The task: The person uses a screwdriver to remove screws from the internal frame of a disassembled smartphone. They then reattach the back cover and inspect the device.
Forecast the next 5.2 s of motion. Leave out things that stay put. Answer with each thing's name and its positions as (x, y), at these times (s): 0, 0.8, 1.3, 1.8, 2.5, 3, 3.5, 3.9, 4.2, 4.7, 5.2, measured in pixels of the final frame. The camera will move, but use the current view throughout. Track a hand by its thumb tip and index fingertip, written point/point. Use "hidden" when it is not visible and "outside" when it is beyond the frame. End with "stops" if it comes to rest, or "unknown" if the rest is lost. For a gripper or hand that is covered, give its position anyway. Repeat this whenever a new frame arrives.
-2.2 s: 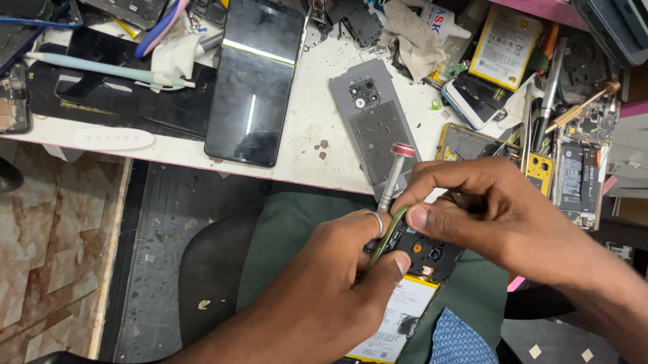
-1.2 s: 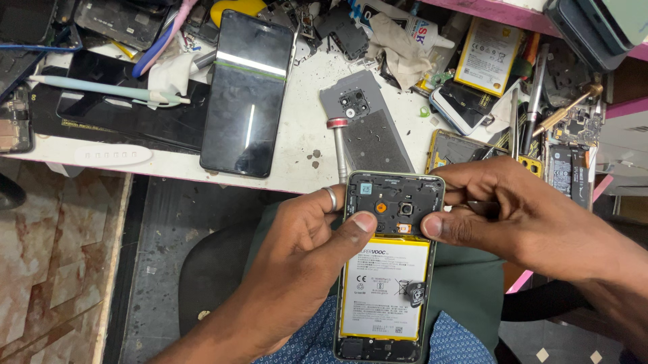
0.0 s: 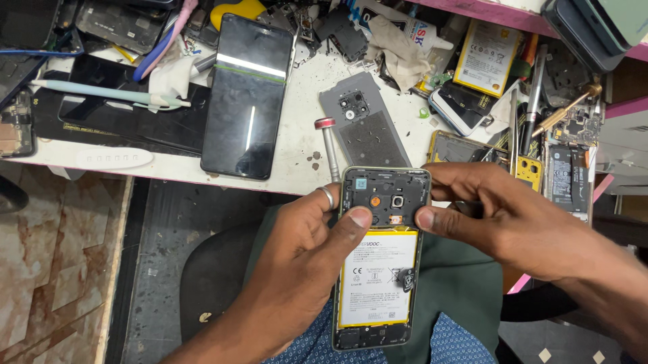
open green smartphone with exposed battery: (379, 259) (381, 264) (381, 261) (380, 262) (370, 261) (368, 260) (372, 263) (371, 261) (367, 264) (377, 258) (393, 261)
silver screwdriver with red cap: (333, 167) (332, 164) (334, 163) (339, 169) (314, 161) (313, 160) (319, 164) (322, 163) (321, 165) (332, 159) (357, 176)
left hand: (367, 215)/(388, 208) (370, 213)/(389, 207) (369, 220)/(390, 213) (355, 206)/(384, 233) (339, 188)/(365, 220) (337, 194)/(366, 218) (348, 202)/(377, 212) (354, 211)/(369, 213) (353, 206)/(370, 210) (359, 211)/(369, 220) (378, 227)/(377, 221)
right hand: (418, 219)/(399, 198) (433, 221)/(396, 202) (417, 219)/(407, 197) (433, 226)/(427, 188) (412, 227)/(393, 217) (418, 235)/(385, 213) (419, 207)/(406, 213) (429, 217)/(418, 210) (415, 235)/(389, 206) (417, 226)/(403, 214) (430, 220)/(418, 205)

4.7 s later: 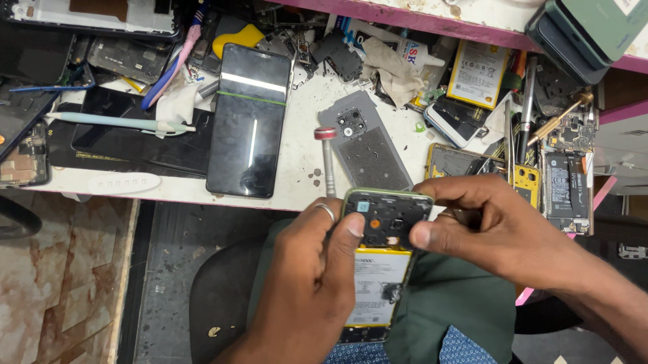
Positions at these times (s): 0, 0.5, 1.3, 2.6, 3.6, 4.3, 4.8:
open green smartphone with exposed battery: (377, 268) (392, 270) (419, 249) (394, 288) (396, 286) (442, 316) (458, 331)
silver screwdriver with red cap: (329, 174) (353, 189) (392, 199) (368, 194) (457, 211) (508, 239) (551, 261)
left hand: (356, 223)/(367, 231) (375, 238)/(375, 232) (400, 261)/(388, 246) (376, 245)/(373, 257) (378, 238)/(387, 236) (411, 269)/(414, 259) (423, 288)/(423, 284)
right hand: (414, 235)/(401, 224) (427, 229)/(416, 214) (441, 246)/(430, 235) (459, 156)/(458, 145) (441, 229)/(424, 220) outside outside

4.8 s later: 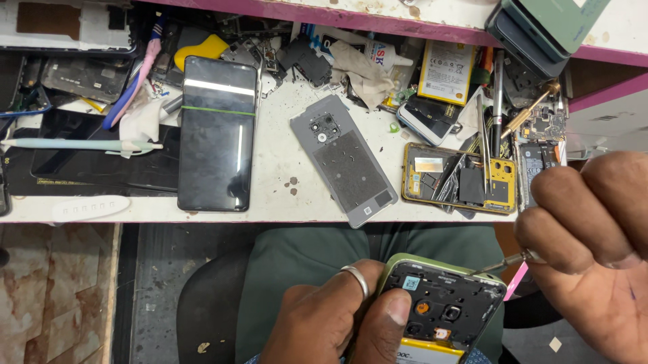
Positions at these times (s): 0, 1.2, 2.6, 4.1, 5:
open green smartphone with exposed battery: (432, 336) (427, 338) (415, 320) (410, 316) (392, 316)
silver screwdriver with red cap: (521, 257) hidden (468, 233) (459, 223) (484, 192)
left hand: (396, 296)/(399, 290) (390, 296)/(396, 292) (388, 293)/(392, 265) (384, 279)/(402, 267) (362, 254)/(394, 245)
right hand: outside (477, 276)/(488, 259) (429, 254)/(433, 253) (428, 248)/(430, 239) (470, 196)/(441, 218)

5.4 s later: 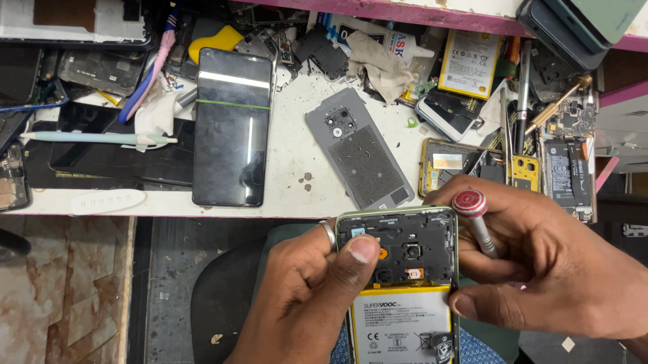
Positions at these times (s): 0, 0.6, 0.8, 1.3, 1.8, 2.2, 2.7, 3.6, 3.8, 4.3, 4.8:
open green smartphone with exposed battery: (402, 311) (354, 268) (338, 256) (336, 264) (338, 266) (338, 268) (343, 269) (365, 290) (365, 291) (361, 291) (362, 300)
silver screwdriver with red cap: (482, 233) (460, 147) (477, 142) (453, 137) (419, 147) (419, 145) (444, 130) (410, 186) (407, 188) (406, 203) (395, 239)
left hand: (365, 238)/(398, 250) (324, 213)/(345, 221) (312, 196)/(329, 220) (312, 204)/(337, 215) (316, 206)/(334, 221) (317, 208)/(336, 224) (325, 210)/(345, 224) (352, 224)/(370, 235) (353, 226)/(371, 234) (354, 234)/(363, 250) (359, 247)/(367, 260)
right hand: (464, 305)/(430, 243) (459, 164)/(447, 133) (486, 115)/(496, 93) (426, 150)/(445, 121) (409, 154)/(431, 148) (410, 149)/(430, 145) (435, 128)/(468, 115) (407, 191)/(438, 173) (404, 196)/(433, 177) (397, 213)/(427, 189) (378, 262)/(398, 221)

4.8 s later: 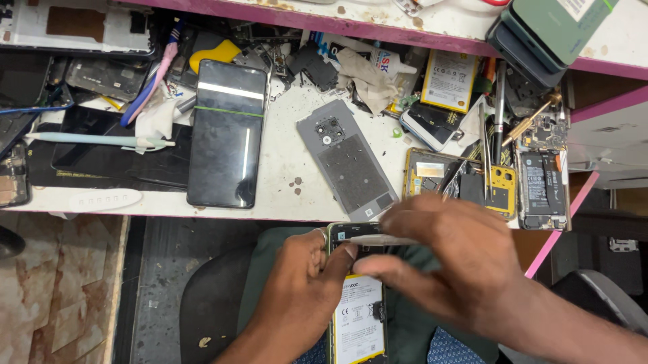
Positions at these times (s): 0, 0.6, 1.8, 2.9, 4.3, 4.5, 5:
open green smartphone with exposed battery: (357, 301) (364, 306) (363, 307) (364, 312) (351, 288) stops
silver screwdriver with red cap: (390, 240) (400, 244) (395, 239) (435, 213) (430, 145) (432, 173) (387, 222)
left hand: (356, 250)/(364, 263) (357, 259)/(362, 265) (357, 258)/(359, 278) (363, 261)/(365, 276) (323, 221)/(342, 248) (312, 219)/(336, 236) (311, 217)/(336, 236)
right hand: (373, 262)/(393, 222) (363, 266)/(394, 228) (383, 264)/(412, 232) (416, 215)/(445, 191) (427, 141)/(450, 131) (429, 171)/(454, 158) (386, 224)/(406, 208)

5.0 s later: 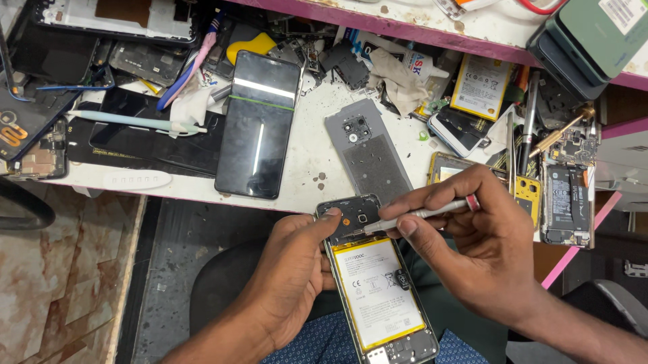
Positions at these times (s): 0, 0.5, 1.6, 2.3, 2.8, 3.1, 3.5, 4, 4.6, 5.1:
open green smartphone with exposed battery: (375, 281) (377, 282) (369, 293) (380, 301) (396, 302) (418, 307) (439, 309) (443, 307) (450, 311) (441, 317)
silver screwdriver with red cap: (413, 217) (408, 221) (379, 255) (397, 264) (411, 270) (457, 272) (484, 272) (524, 267) (562, 200) (468, 209)
left hand: (335, 209)/(358, 229) (336, 210)/(358, 235) (346, 228)/(361, 255) (357, 234)/(376, 263) (378, 233)/(391, 260) (389, 226)/(401, 252) (400, 235)/(427, 254) (403, 228)/(435, 253) (425, 259)/(443, 242) (414, 287)/(443, 260)
right hand: (412, 220)/(434, 205) (405, 228)/(425, 208) (373, 280)/(382, 246) (373, 296)/(385, 247) (408, 317)/(430, 278) (439, 287)/(477, 257) (460, 287)/(517, 255) (501, 264)/(567, 251) (561, 183)/(613, 177) (464, 202)/(495, 188)

